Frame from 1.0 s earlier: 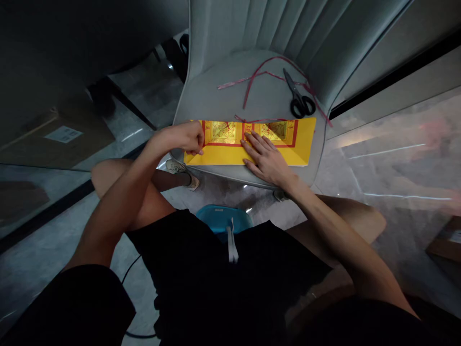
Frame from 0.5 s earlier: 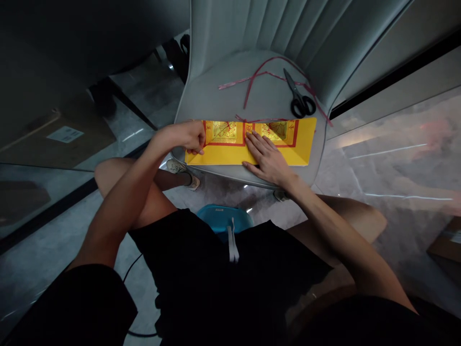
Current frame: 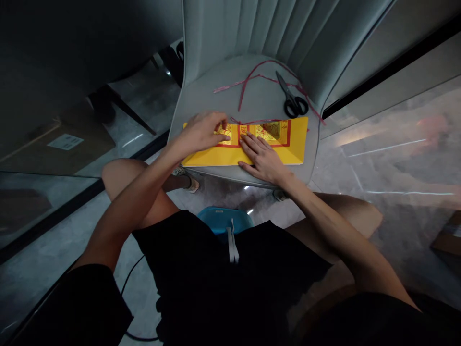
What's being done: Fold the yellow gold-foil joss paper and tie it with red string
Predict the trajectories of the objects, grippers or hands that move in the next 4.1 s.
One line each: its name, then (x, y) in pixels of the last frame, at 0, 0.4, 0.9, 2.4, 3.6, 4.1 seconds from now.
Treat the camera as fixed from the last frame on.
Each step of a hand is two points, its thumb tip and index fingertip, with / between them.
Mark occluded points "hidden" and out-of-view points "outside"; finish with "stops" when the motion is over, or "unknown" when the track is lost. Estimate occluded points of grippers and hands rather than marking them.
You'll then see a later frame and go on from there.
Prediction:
left hand: (227, 138)/(225, 132) (248, 152)/(247, 129) (244, 154)/(247, 130) (243, 154)/(245, 134) (250, 150)/(268, 134) (249, 149)/(268, 134)
right hand: (237, 164)/(234, 140) (234, 164)/(233, 141) (238, 168)/(237, 140) (274, 137)/(283, 117) (285, 130)/(301, 117) (284, 135)/(284, 139)

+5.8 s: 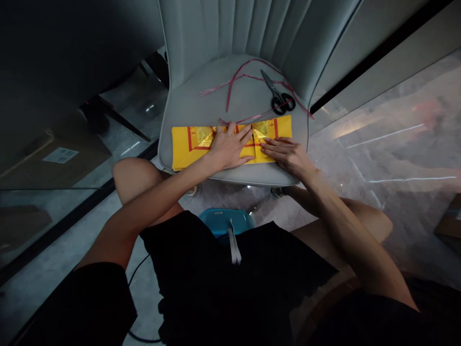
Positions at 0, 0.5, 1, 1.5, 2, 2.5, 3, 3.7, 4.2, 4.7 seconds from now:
left hand: (253, 157)/(255, 132) (252, 158)/(253, 133) (250, 156)/(249, 130) (249, 156)/(249, 131) (253, 156)/(248, 130) (252, 152)/(253, 128) (249, 153)/(255, 133) (246, 149)/(255, 132) (251, 155)/(255, 132) (252, 155)/(254, 133)

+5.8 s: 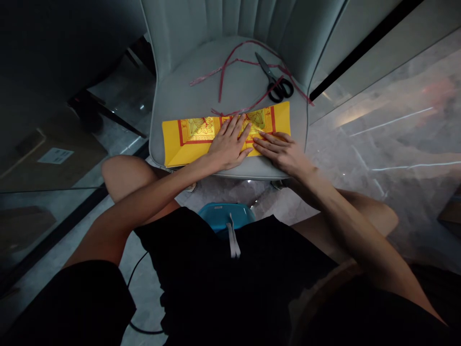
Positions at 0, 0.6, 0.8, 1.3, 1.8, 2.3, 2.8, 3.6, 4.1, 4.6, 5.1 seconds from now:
right hand: (263, 153)/(247, 147) (264, 154)/(246, 146) (264, 154)/(248, 146) (264, 153)/(245, 146) (266, 154)/(249, 145) (267, 157)/(254, 144) (279, 158)/(267, 142) (286, 163)/(279, 152) (281, 164)/(276, 152) (282, 164)/(279, 149) (288, 164)/(282, 156)

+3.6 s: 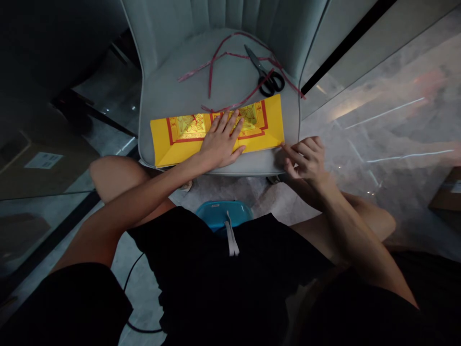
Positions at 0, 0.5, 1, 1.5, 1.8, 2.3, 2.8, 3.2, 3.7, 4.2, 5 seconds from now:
right hand: (280, 158)/(274, 147) (276, 159)/(271, 147) (277, 159)/(273, 145) (283, 159)/(276, 151) (281, 155)/(277, 139) (236, 156)/(242, 131) (245, 161)/(254, 133) (256, 165)/(264, 140) (260, 166)/(267, 143) (233, 149)/(239, 126) (247, 159)/(253, 134)

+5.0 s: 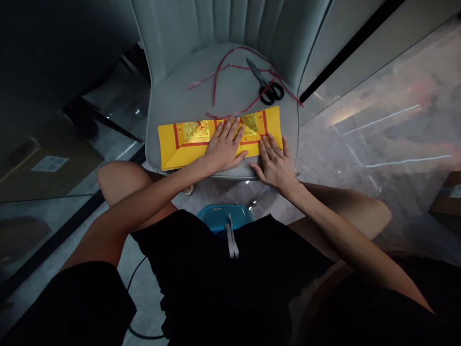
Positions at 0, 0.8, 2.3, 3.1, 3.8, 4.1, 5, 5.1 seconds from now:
left hand: (244, 153)/(244, 125) (244, 152)/(243, 124) (256, 171)/(266, 157) (261, 173)/(267, 150) (233, 141)/(231, 122) (234, 140)/(234, 120) (221, 138)/(215, 124) (218, 137)/(216, 123)
right hand: (249, 163)/(254, 139) (284, 146)/(280, 132) (182, 141)/(183, 143) (173, 161)/(173, 163) unknown

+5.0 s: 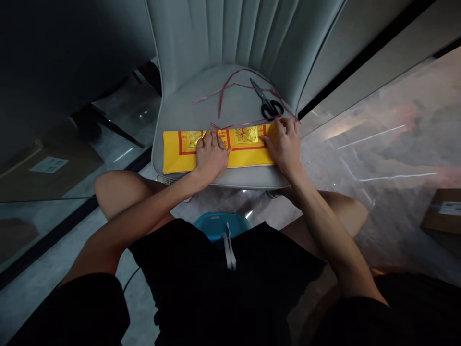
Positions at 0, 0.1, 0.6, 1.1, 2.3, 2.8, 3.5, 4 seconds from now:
left hand: (224, 148)/(218, 135) (221, 147)/(220, 134) (232, 152)/(243, 141) (232, 152)/(246, 141) (235, 153)/(242, 135) (234, 153)/(241, 137) (238, 157)/(241, 138) (237, 158)/(242, 138)
right hand: (262, 133)/(268, 121) (262, 133)/(269, 121) (260, 145)/(250, 134) (257, 155)/(243, 147) (256, 158)/(240, 149) (254, 159)/(240, 150) (253, 162)/(238, 153) (253, 163)/(238, 153)

